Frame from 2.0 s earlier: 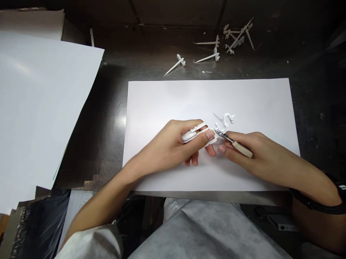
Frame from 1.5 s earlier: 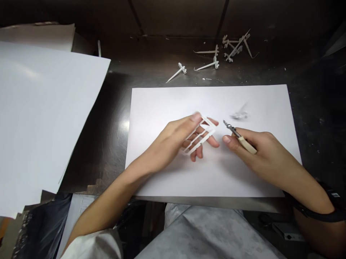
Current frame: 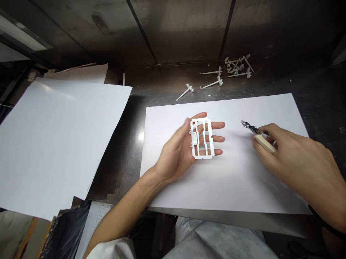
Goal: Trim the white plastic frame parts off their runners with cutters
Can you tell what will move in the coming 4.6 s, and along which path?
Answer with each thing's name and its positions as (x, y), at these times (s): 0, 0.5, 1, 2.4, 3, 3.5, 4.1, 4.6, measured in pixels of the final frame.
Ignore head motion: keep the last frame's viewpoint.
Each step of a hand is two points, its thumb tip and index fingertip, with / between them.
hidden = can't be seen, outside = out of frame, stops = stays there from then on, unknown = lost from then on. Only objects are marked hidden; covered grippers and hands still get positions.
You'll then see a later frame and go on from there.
cutters with cream handles: (259, 136) (232, 152) (231, 152) (230, 151) (230, 151) (231, 153) (232, 152) (249, 150)
white plastic frame: (202, 139) (165, 138) (171, 128) (189, 144) (192, 146) (146, 136) (155, 140) (186, 145)
white plastic frame: hidden hidden (188, 153) (188, 153) (204, 145) (153, 125) (147, 137) (190, 141)
left hand: (190, 116)/(210, 116) (174, 112)/(172, 133) (158, 98)/(185, 114) (194, 157)/(194, 136) (194, 155)/(199, 140) (166, 141)/(182, 112) (167, 139)/(191, 118) (194, 117)/(204, 130)
right hand: (260, 141)/(260, 138) (234, 154)/(231, 148) (234, 155)/(231, 147) (234, 155)/(230, 147) (234, 154)/(230, 146) (232, 155)/(230, 148) (231, 154)/(229, 148) (232, 148)/(230, 140)

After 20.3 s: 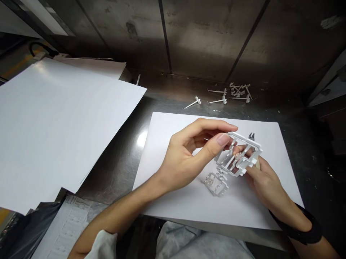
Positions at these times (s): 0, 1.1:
cutters with cream handles: (254, 150) (310, 142)
pair of white frames joined by a runner: (227, 167) (211, 131)
left hand: (232, 140)/(238, 133) (232, 150)/(225, 139)
right hand: (236, 156)/(234, 158) (317, 143)/(299, 136)

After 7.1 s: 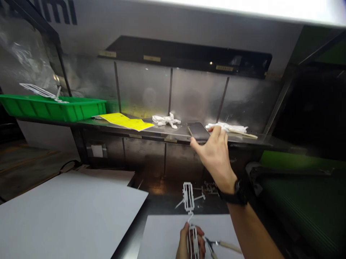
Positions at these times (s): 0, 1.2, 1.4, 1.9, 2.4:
cutters with cream handles: (221, 245) (236, 253) (240, 247) (242, 248) (240, 254)
pair of white frames joined by a runner: hidden (198, 218) (196, 217) (205, 220) (210, 226)
right hand: (194, 140)/(208, 132) outside/(239, 256) (237, 257)/(239, 247) outside/(239, 245) outside/(238, 246)

